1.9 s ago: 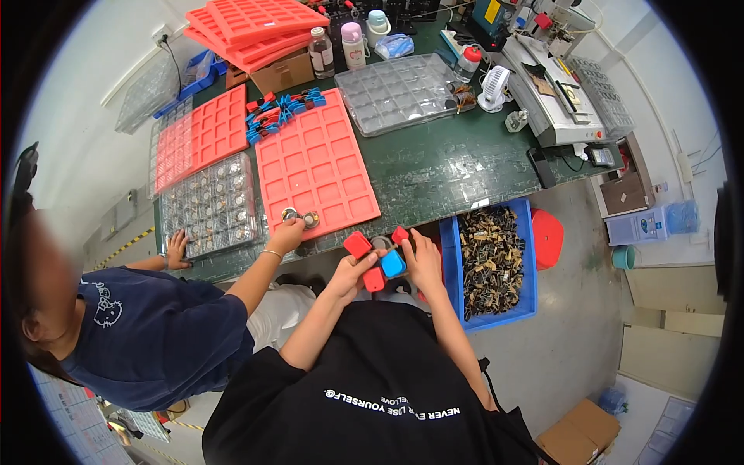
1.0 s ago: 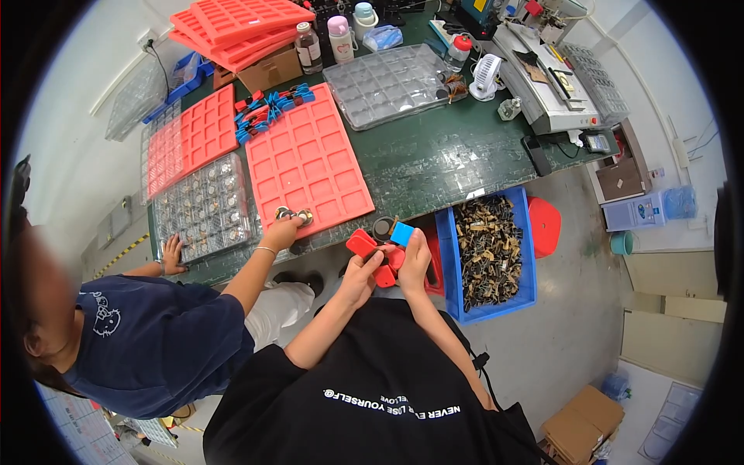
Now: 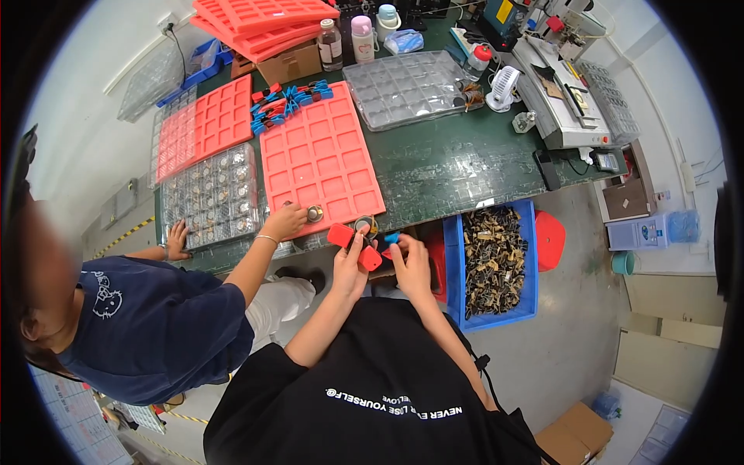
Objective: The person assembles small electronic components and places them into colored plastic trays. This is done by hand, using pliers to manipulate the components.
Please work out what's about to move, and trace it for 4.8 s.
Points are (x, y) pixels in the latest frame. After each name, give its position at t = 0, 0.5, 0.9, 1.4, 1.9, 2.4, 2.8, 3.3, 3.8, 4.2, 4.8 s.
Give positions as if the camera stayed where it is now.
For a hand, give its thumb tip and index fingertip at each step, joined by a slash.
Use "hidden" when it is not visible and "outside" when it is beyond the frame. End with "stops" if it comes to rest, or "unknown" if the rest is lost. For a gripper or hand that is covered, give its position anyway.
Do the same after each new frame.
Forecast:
bunch of red and blue clips: (356, 246) (371, 249) (382, 261) (400, 246) hidden hidden hidden hidden hidden hidden hidden
bunch of blue and red clips: (267, 116) (267, 116) (267, 116) (267, 116) (267, 116) (273, 109) (271, 124) (369, 227) (388, 260) (382, 268) (380, 285)
bunch of metal watch cases: (365, 227) (379, 244) (363, 260) (311, 207) (304, 210) (304, 210) (304, 210) (304, 210) hidden hidden hidden
pair of round watch cases: hidden hidden hidden hidden hidden hidden hidden hidden (373, 251) (373, 261) (373, 276)
left hand: (357, 236)/(364, 228) (373, 253)/(377, 247) (373, 270)/(374, 267) (318, 213)/(314, 207) (311, 173)/(311, 162) (275, 133)/(267, 110) (280, 133)/(267, 130) (379, 232)/(377, 218) (390, 265)/(387, 247) (377, 263)/(381, 258) (392, 286)/(387, 284)
right hand: (393, 248)/(402, 241) (386, 272)/(388, 253) (387, 278)/(390, 262) (392, 259)/(400, 245) (406, 272)/(411, 266) (425, 327)/(428, 325) (404, 297)/(407, 292) (374, 225)/(380, 197) (404, 245)/(413, 232) (403, 257)/(413, 239) (392, 257)/(408, 267)

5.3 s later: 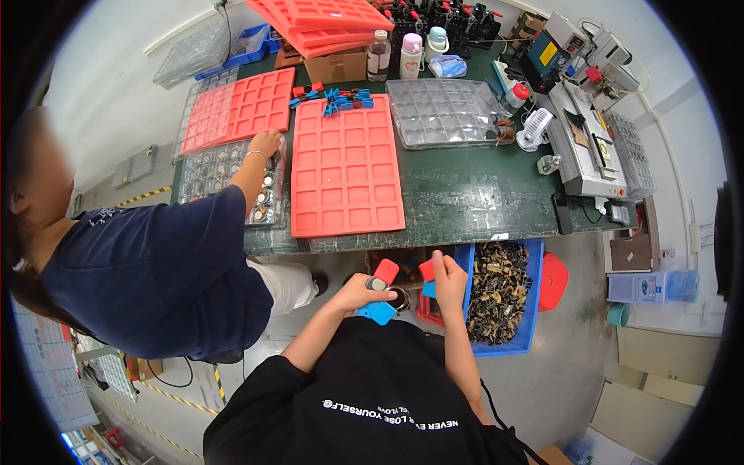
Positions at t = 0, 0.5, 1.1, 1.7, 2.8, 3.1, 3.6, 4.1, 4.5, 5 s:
bunch of blue and red clips: (381, 294) (375, 271) (387, 266) (366, 266) (367, 258) (374, 259) (387, 265) (405, 260) hidden hidden
pair of round watch cases: (388, 292) (378, 265) (385, 260) (365, 260) (370, 253) (378, 255) (358, 259) (341, 263) (309, 215) (303, 210)
left hand: (393, 295)/(387, 294) (382, 263)/(384, 264) (389, 259)/(392, 258) (369, 260)/(371, 258) (373, 251)/(376, 251) (381, 252)/(383, 254) (389, 285)/(382, 278) (351, 267)/(345, 264) (317, 214)/(303, 211) (307, 211)/(291, 202)
right hand: (434, 253)/(438, 272) (417, 266)/(414, 264) (400, 271)/(413, 256) (399, 284)/(395, 280) (413, 279)/(431, 266) (387, 281)/(391, 277) (394, 277)/(400, 248) (410, 275)/(427, 251) (414, 340)/(421, 332) (399, 359)/(400, 359)

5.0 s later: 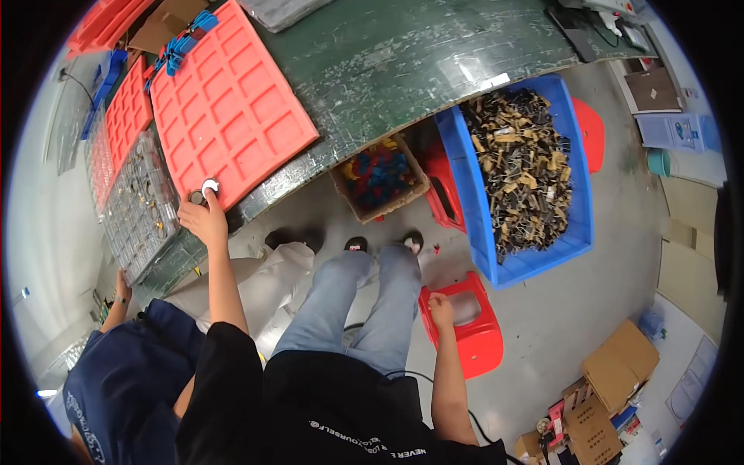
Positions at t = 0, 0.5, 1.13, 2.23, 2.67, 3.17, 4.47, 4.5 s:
round metal watch case: hidden hidden hidden (379, 190) (362, 175) (336, 181) hidden hidden
left hand: (209, 190)/(187, 192) (347, 201)/(348, 194) (377, 184)/(388, 179) (389, 186)/(392, 184) (363, 170)/(366, 171) (341, 178)/(339, 176) (195, 52)/(183, 64) (195, 50)/(185, 64)
right hand: (430, 296)/(431, 294) (415, 266)/(420, 257) (427, 249)/(431, 245) (385, 224)/(383, 217) (386, 197)/(390, 180) (375, 191)/(383, 172) (294, 208)/(295, 186) (286, 205)/(287, 182)

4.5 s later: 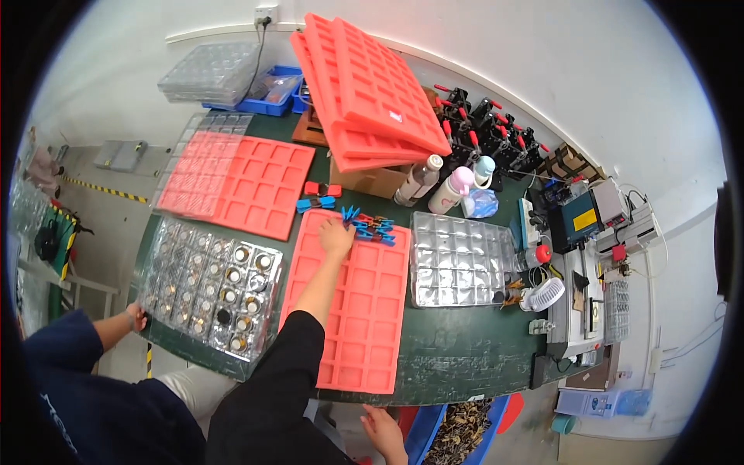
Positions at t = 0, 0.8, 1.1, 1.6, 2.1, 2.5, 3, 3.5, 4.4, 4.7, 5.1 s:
bunch of blue clips: (349, 219) (378, 391) (384, 444) (360, 443) (390, 439) (386, 440) (380, 424) (392, 418) hidden hidden hidden
bunch of mostly blue clips: (375, 229) (375, 229) (375, 229) (375, 229) (375, 229) (375, 229) (375, 229) (375, 229) (375, 229) (375, 234) (383, 274)
pair of round watch cases: hidden (375, 392) (381, 445) (354, 435) (378, 442) (376, 438) (372, 419) (374, 410) (329, 354) stops
left hand: (350, 226)/(333, 221) (385, 397)/(382, 376) (385, 450)/(386, 435) (360, 434)/(357, 425) (383, 438)/(379, 434) (379, 433)/(369, 434) (375, 415)/(364, 418) (376, 403)/(362, 407) (355, 275)/(359, 258) (366, 245)/(372, 219) (389, 284)/(380, 268)
right hand: (362, 418)/(367, 406) (392, 365)/(400, 365) (397, 418)/(412, 422) (402, 428)/(398, 421) (409, 431)/(391, 427) (405, 428)/(389, 429) (400, 413)/(385, 414) (409, 409)/(399, 411) (409, 428)/(411, 426) (391, 448)/(393, 446) (393, 410)/(396, 404)

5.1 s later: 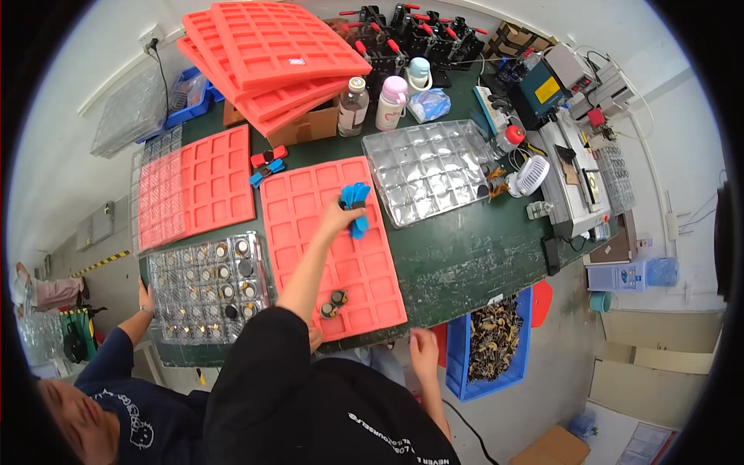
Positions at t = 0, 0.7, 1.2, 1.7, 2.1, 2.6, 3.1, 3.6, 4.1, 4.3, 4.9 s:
bunch of mostly blue clips: (356, 207) (427, 365) (414, 366) (375, 381) (352, 389) (383, 378) (371, 371) (393, 375) (378, 370) (375, 370) (375, 379)
dark round watch case: hidden hidden (421, 360) (400, 349) (366, 289) stops
dark round watch case: hidden hidden hidden hidden hidden hidden hidden hidden (382, 373) (380, 369) (354, 319)
dark round watch case: hidden hidden hidden hidden hidden hidden (364, 378) (382, 382) (372, 378) stops
left hand: (366, 213)/(353, 200) (428, 366)/(420, 336) (418, 356)/(403, 342) (376, 366)/(367, 361) (355, 372)/(348, 367) (387, 367)/(376, 360) (381, 368)/(362, 357) (398, 382)/(385, 361) (391, 379)/(372, 360) (390, 376)/(372, 360) (373, 370)/(373, 368)
right hand: (415, 338)/(417, 330) (447, 344)/(446, 331) (429, 363)/(430, 352) (407, 353)/(405, 345) (393, 327)/(399, 322) (395, 378)/(391, 372) (408, 369)/(421, 350) (398, 371)/(397, 361) (401, 362)/(405, 344) (387, 360)/(386, 357) (376, 361)/(375, 350)

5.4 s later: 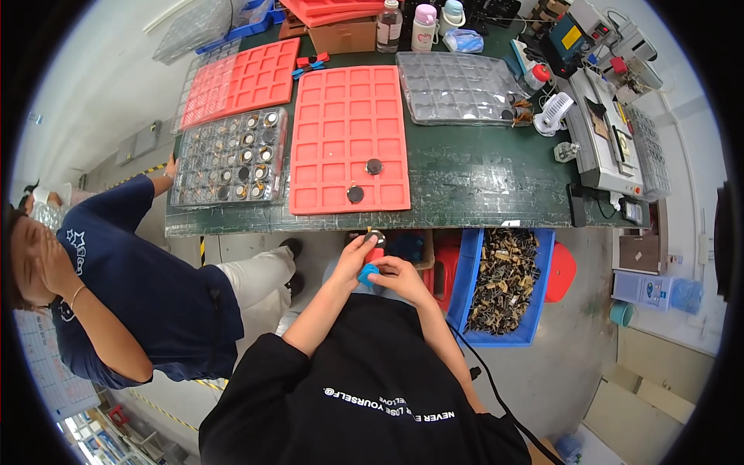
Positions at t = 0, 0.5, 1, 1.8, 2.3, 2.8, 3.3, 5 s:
bunch of mostly blue clips: (371, 267) (395, 262) hidden hidden hidden hidden hidden hidden
small bunch of red and blue clips: (312, 64) (312, 64) (312, 64) (327, 64) (386, 76) (427, 229) (426, 295) (418, 312)
dark round watch case: (374, 238) (342, 216) (334, 195) stops
left hand: (371, 236)/(376, 238) (349, 215)/(349, 216) (331, 133)/(323, 121) (321, 80)/(322, 75) (386, 102)/(384, 96) (430, 254)/(422, 243) (431, 297)/(420, 286) (426, 314)/(415, 304)
right hand: (373, 277)/(372, 263) (392, 272)/(396, 262) (411, 259)/(417, 253) (399, 285)/(401, 287) (413, 138)/(418, 133) (438, 209)/(447, 224) (427, 252)/(438, 262) (431, 256)/(434, 270)

